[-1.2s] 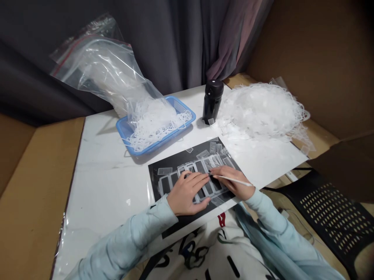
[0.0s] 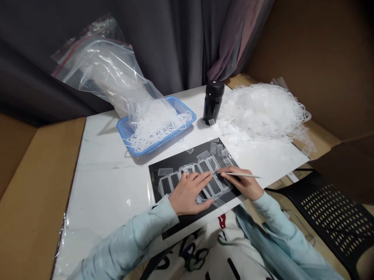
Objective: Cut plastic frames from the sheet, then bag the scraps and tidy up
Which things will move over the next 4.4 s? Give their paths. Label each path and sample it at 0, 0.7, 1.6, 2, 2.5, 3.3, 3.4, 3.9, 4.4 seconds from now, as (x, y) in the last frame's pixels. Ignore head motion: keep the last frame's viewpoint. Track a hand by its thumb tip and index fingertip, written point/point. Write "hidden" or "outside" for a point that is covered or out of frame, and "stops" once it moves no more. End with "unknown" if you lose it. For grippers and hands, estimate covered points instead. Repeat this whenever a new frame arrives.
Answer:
slim white craft knife: (238, 175) (253, 162) (244, 180) (244, 188) (245, 182) (243, 180) (241, 183) (243, 194) (268, 184)
right hand: (223, 176)/(217, 173) (243, 152)/(239, 145) (228, 181)/(223, 180) (227, 184)/(222, 182) (227, 181)/(223, 181) (227, 179)/(223, 179) (226, 182)/(222, 182) (236, 176)/(230, 170) (248, 171)/(242, 165)

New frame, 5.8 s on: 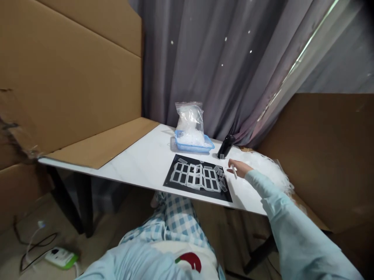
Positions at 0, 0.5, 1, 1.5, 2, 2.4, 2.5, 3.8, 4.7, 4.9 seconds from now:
slim white craft knife: (234, 170) (221, 179) (237, 163) (197, 166) (196, 165) (195, 179) (196, 176) (211, 161) (202, 168) (202, 175)
right hand: (225, 168)/(226, 166) (211, 174)/(215, 173) (226, 159)/(230, 163) (186, 166)/(184, 167) (186, 168)/(185, 170) (187, 172)/(182, 170) (189, 168)/(184, 167) (205, 154)/(206, 152) (191, 170)/(190, 171) (190, 171)/(188, 173)

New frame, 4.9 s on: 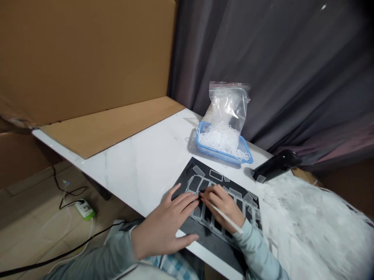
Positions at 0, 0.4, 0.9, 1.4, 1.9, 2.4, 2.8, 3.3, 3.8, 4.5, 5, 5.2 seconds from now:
slim white craft knife: (223, 215) (240, 198) (267, 192) (231, 205) (216, 221) (254, 199) (234, 207) (227, 214) (227, 216) (257, 211) (244, 207) (241, 207)
left hand: (198, 239)/(203, 204) (198, 239)/(202, 203) (194, 239)/(202, 202) (170, 227)/(186, 217) (170, 221)/(185, 216) (168, 219)/(186, 216) (175, 222)/(193, 219) (174, 223)/(194, 219) (172, 226)/(194, 219) (173, 222)/(195, 218) (201, 266)/(211, 214) (210, 256)/(215, 205)
right hand: (204, 199)/(201, 198) (223, 186)/(217, 183) (249, 175)/(248, 171) (205, 204)/(204, 207) (193, 217)/(189, 218) (241, 180)/(240, 171) (212, 204)/(209, 209) (204, 217)/(204, 222) (205, 217)/(202, 222) (237, 189)/(233, 182) (222, 200)/(218, 200) (220, 203)/(216, 203)

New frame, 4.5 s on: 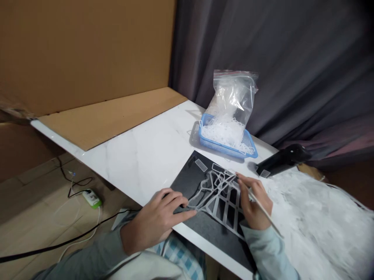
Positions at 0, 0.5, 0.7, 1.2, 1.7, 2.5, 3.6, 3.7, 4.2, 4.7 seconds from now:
slim white craft knife: (261, 206) (247, 201) (244, 201) (243, 204) (242, 215) (255, 206) (299, 205) (318, 211) (292, 214) (243, 221)
translucent plastic sheet of frames: (221, 196) (222, 202) (222, 202) (222, 202) (222, 198) (223, 204) (234, 206) (237, 207) (231, 207) (231, 207)
left hand: (174, 214)/(196, 211) (202, 258)/(212, 208) (211, 248)/(217, 199) (213, 241)/(216, 200) (214, 238)/(216, 203) (227, 253)/(228, 209) (226, 245)/(226, 207) (225, 244)/(226, 207) (207, 256)/(219, 220) (199, 246)/(213, 225)
right hand: (240, 184)/(237, 177) (224, 194)/(220, 194) (222, 197)/(218, 197) (221, 199)/(217, 198) (224, 192)/(218, 187) (231, 201)/(226, 203) (271, 189)/(265, 189) (292, 189)/(287, 190) (255, 200)/(250, 202) (218, 221)/(216, 225)

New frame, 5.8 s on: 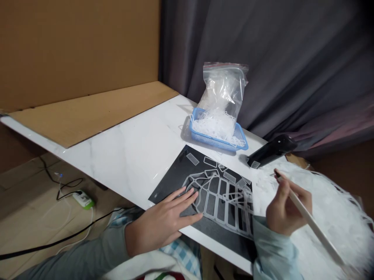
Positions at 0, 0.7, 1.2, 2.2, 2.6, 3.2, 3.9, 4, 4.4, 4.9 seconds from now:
slim white craft knife: (307, 218) (243, 209) (240, 217) (240, 217) (242, 221) (247, 238) (258, 204) (251, 204) (247, 214) (314, 224)
left hand: (182, 230)/(203, 215) (192, 220)/(207, 217) (190, 224)/(208, 217) (187, 225)/(207, 217) (187, 224)/(208, 216) (187, 225)/(208, 216) (205, 246)/(216, 210) (214, 251)/(220, 206) (221, 239)/(221, 203) (220, 237)/(220, 202)
right hand: (280, 183)/(281, 178) (218, 214)/(217, 219) (216, 216)/(209, 217) (217, 217)/(212, 219) (217, 221)/(211, 220) (218, 208)/(213, 204) (232, 195)/(228, 195) (228, 198)/(223, 198) (225, 201)/(219, 199) (296, 189)/(296, 182)

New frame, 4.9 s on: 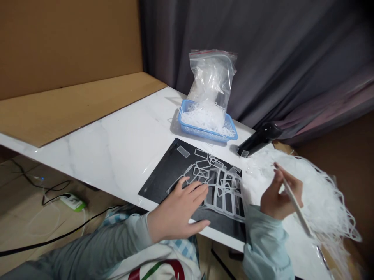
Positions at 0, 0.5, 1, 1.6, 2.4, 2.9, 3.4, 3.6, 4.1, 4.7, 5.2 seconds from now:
slim white craft knife: (294, 201) (248, 218) (236, 238) (304, 224) (244, 244) (302, 218) (240, 209) (241, 208) (236, 222) (254, 207) (248, 193)
left hand: (211, 222)/(211, 190) (202, 233)/(207, 209) (191, 225)/(204, 209) (191, 224)/(202, 211) (191, 226)/(206, 210) (190, 227)/(204, 213) (210, 240)/(208, 194) (211, 231)/(208, 194) (209, 219)/(208, 193) (209, 211)/(208, 194) (208, 191)/(206, 192)
right hand: (279, 172)/(280, 166) (218, 208)/(212, 206) (210, 214)/(203, 209) (266, 188)/(267, 181) (215, 219)/(209, 214) (278, 185)/(281, 177) (218, 199)/(213, 195) (218, 199)/(213, 196) (213, 200)/(205, 196) (226, 189)/(220, 185) (221, 187)/(217, 188)

